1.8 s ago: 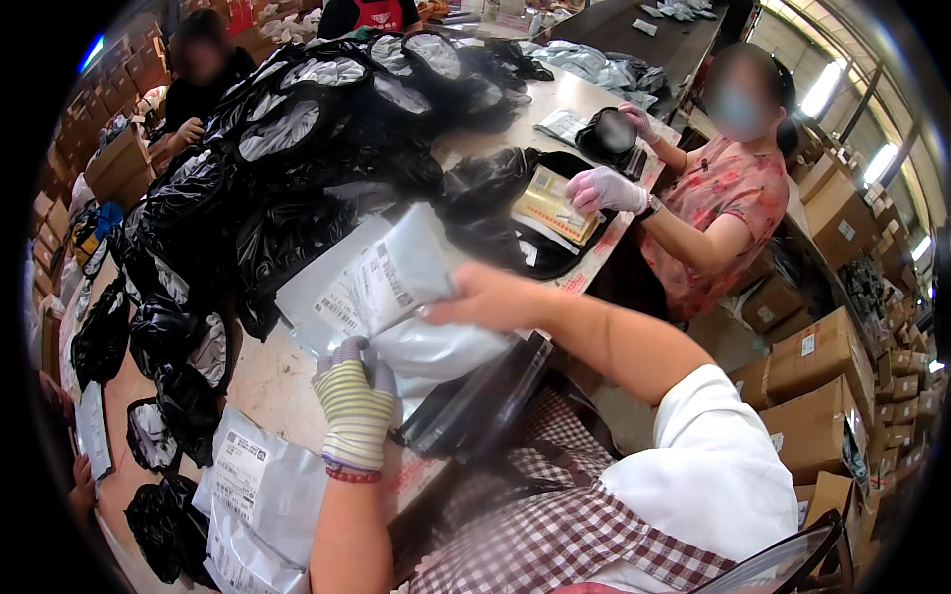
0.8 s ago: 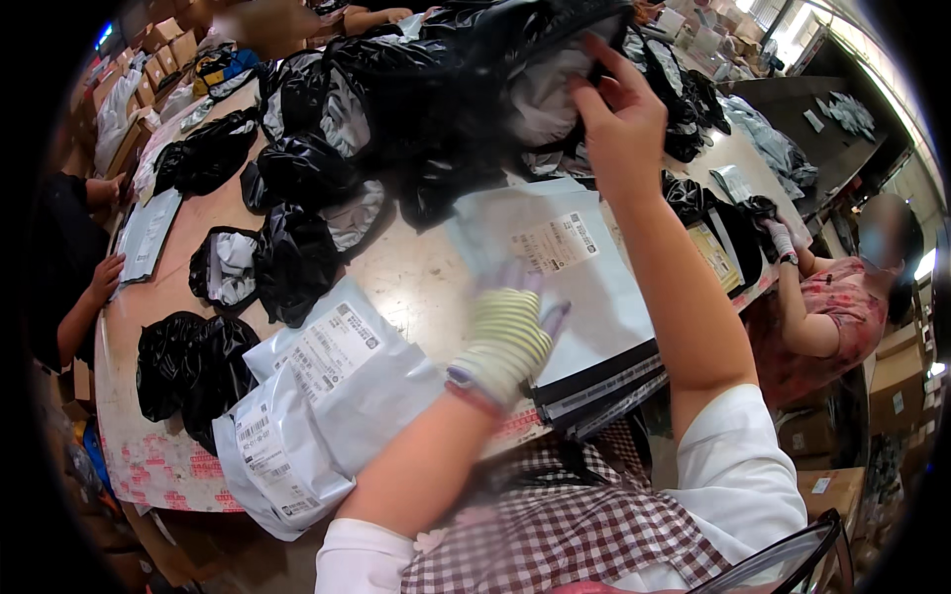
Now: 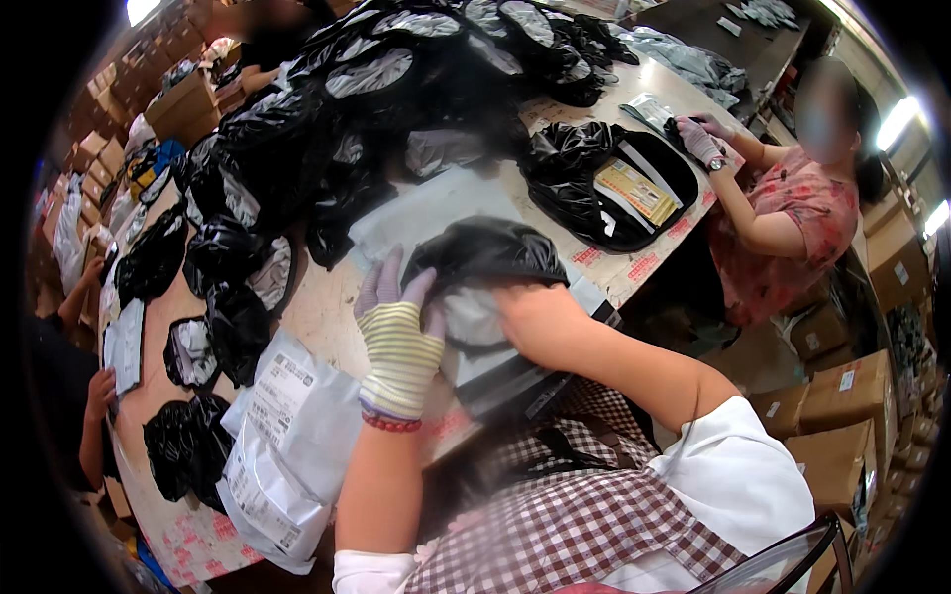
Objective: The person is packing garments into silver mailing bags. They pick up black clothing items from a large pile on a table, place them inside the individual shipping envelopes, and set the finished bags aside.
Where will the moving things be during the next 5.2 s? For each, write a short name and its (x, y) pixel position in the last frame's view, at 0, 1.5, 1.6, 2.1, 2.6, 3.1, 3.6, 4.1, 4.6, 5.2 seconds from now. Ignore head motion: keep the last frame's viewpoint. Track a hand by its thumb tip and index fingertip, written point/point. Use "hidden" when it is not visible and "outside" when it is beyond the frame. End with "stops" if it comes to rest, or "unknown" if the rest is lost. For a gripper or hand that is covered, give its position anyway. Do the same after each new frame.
black cap with gray lining: (478, 282) (488, 297) (491, 295) (491, 295) (496, 285) (489, 292) (471, 289) (458, 283) (447, 309) (477, 318)
yellow card with white slip: hidden (639, 187) (639, 187) (621, 191) (622, 188) (625, 185) (534, 224) (505, 272) (492, 291) hidden
left hand: (424, 309)/(434, 274) (451, 328)/(458, 285) (451, 327)/(459, 284) (452, 326)/(459, 284) (469, 327)/(480, 290) (498, 345)/(504, 296) (488, 326)/(490, 292) (481, 323)/(483, 294) (404, 326)/(393, 319) (475, 349)/(476, 316)
right hand: (500, 319)/(496, 300) (590, 228)/(582, 214) (593, 227)/(588, 210) (648, 225)/(637, 203) (647, 219)/(643, 212) (639, 213)/(640, 210) (560, 283)/(568, 281) (528, 316)/(542, 311) (495, 346)/(488, 309) (481, 399)/(480, 309)

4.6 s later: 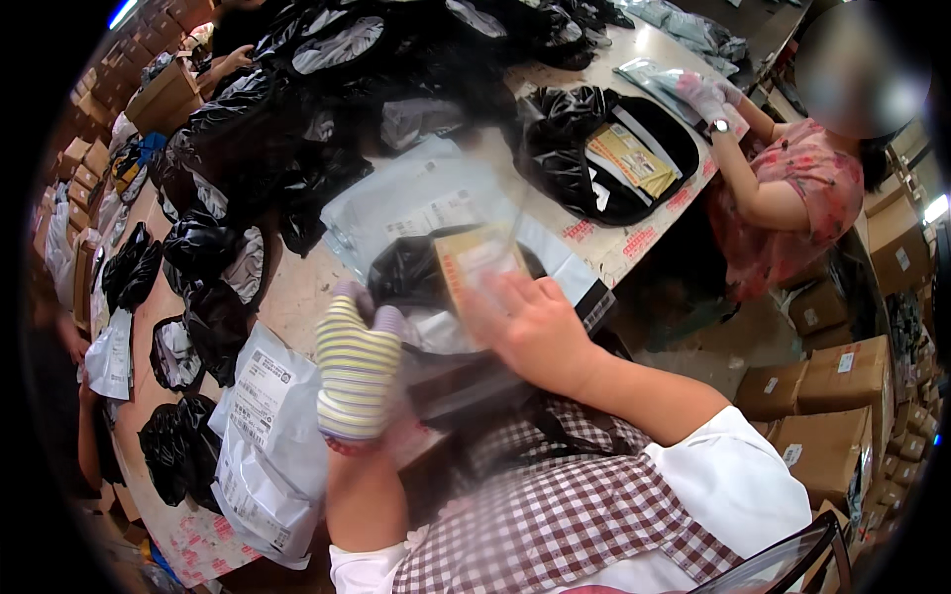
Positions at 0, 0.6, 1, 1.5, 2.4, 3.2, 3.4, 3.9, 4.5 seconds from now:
silver mailing bag: (434, 208) (434, 208) (453, 289) (454, 254) (429, 228) (440, 239) (449, 237) (452, 245) (439, 223)
black cap with gray lining: (431, 290) (464, 299) (528, 226) (476, 336) hidden hidden hidden hidden hidden
left hand: (383, 311)/(372, 304) (460, 334)/(460, 298) (460, 376)/(454, 308) (442, 299)/(441, 288) (432, 334)/(416, 318) (434, 323)/(424, 320) (429, 325)/(420, 314) (424, 327)/(412, 305) (409, 325)/(420, 298)
right hand: (482, 329)/(473, 290) (467, 387)/(463, 292) (557, 267)/(539, 217) (520, 388)/(495, 363) (471, 293)/(479, 291) (459, 359)/(460, 345) (454, 375)/(456, 366) (664, 307)/(663, 290) (527, 234)/(528, 249)

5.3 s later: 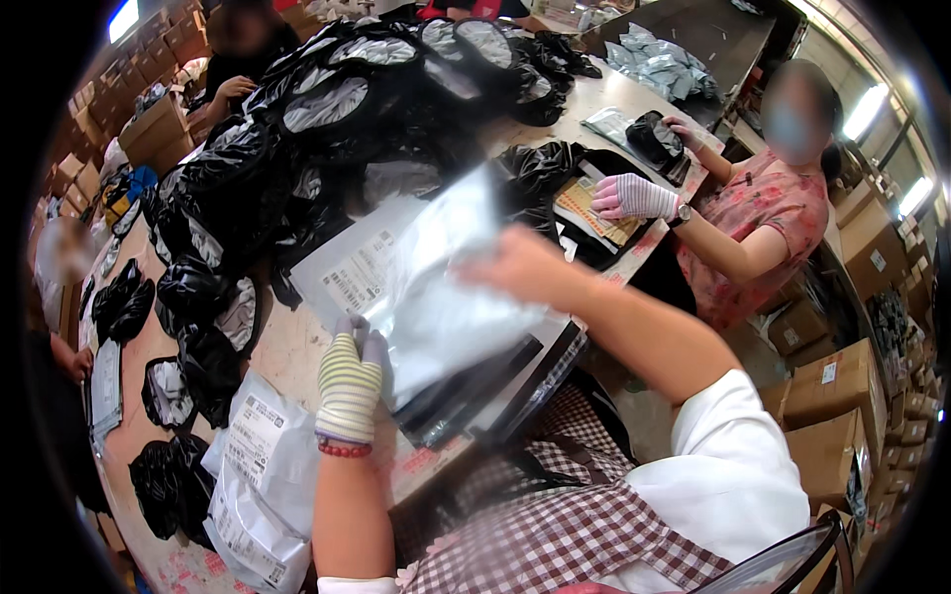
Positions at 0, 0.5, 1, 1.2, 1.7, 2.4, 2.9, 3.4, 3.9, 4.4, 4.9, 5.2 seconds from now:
black cap with gray lining: (401, 178) (401, 178) (399, 174) (404, 118) (456, 322) (435, 338) (455, 345) (450, 345) (450, 346) (449, 340) (464, 346) (456, 347)
yellow card with white slip: hidden hidden hidden hidden hidden hidden (610, 210) (610, 210) (610, 210) (597, 212) (601, 210) (573, 198)
left hand: (381, 338)/(363, 323) (437, 347)/(379, 290) (448, 349)/(427, 312) (440, 336)/(415, 307) (440, 330)/(412, 315) (379, 334)/(361, 309) (425, 361)/(420, 301) (423, 359)/(415, 302) (418, 360)/(412, 303) (415, 356)/(408, 301) (450, 369)/(467, 328) (456, 376)/(478, 326)
right hand: (473, 244)/(485, 244) (466, 296)/(469, 244) (432, 179)/(434, 159) (434, 147)/(437, 121) (472, 329)/(479, 265) (443, 358)/(443, 298) (581, 249)/(576, 237) (562, 254)/(563, 245) (582, 265)/(573, 251) (618, 248)/(607, 229) (613, 239)/(613, 233) (586, 246)/(588, 236)

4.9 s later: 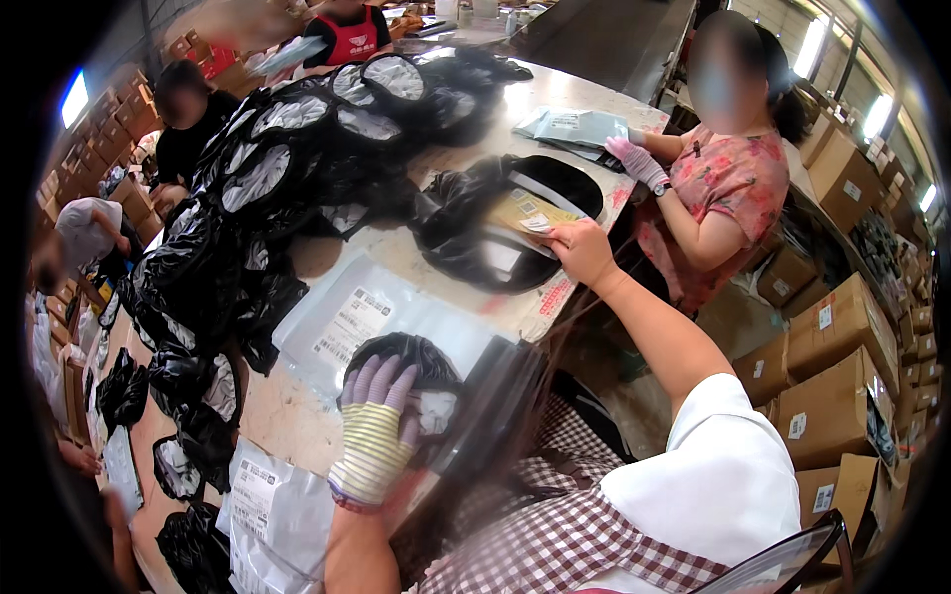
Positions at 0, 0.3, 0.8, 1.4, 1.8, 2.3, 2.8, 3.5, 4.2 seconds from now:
silver mailing bag: (389, 324) (389, 324) (389, 324) (389, 324) (389, 324) (389, 324) (381, 352) (389, 349) (378, 345)
black cap with gray lining: (409, 389) (405, 390) (393, 411) (399, 384) (388, 384) (391, 376) (441, 324) (434, 403) hidden
yellow card with white slip: (532, 218) (488, 219) (400, 361) (424, 356) (417, 353) (422, 350) hidden hidden hidden
left hand: (407, 411)/(412, 370) (416, 416)/(422, 367) (367, 408)/(337, 392) (403, 399)/(405, 382) (403, 393)/(365, 368) (410, 398)/(353, 351) (442, 418)/(421, 392) (400, 406)/(400, 397) (414, 421)/(400, 422)
right hand: (550, 244)/(549, 238) (510, 264)/(511, 253) (424, 413)/(407, 393) (436, 445)/(430, 432) (437, 442)/(427, 428) (415, 465)/(401, 377) (463, 352)/(456, 311) (460, 437)/(426, 421) (438, 372)/(438, 360)

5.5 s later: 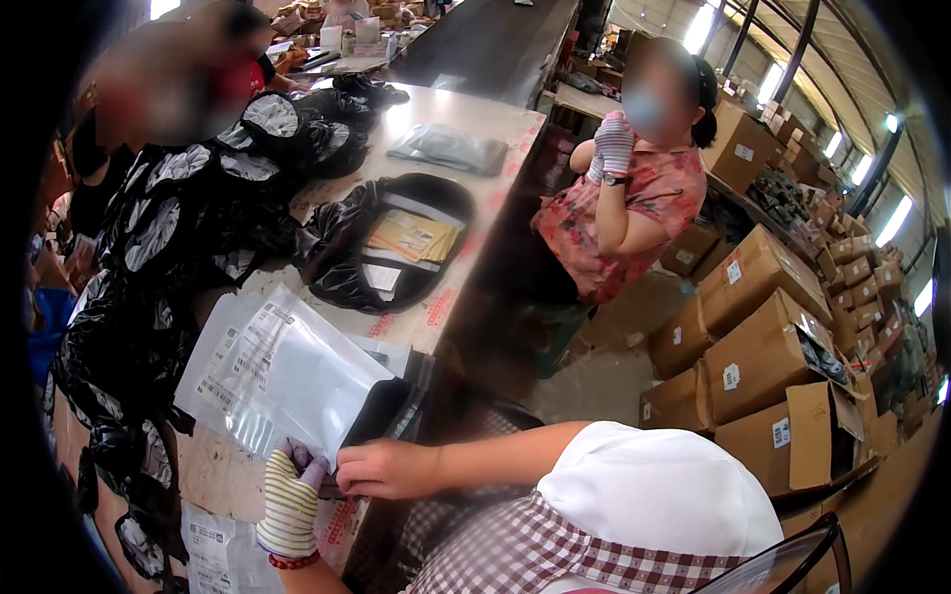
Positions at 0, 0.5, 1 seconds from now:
silver mailing bag: (315, 374) (304, 391) (310, 378)
clear adhesive backing strip: (336, 478) (447, 419) hidden
left hand: (322, 460)/(308, 460) (310, 469)/(301, 468) (302, 470)/(304, 446)
right hand: (356, 499)/(353, 491) (497, 406)/(495, 404) (499, 302)/(510, 296)

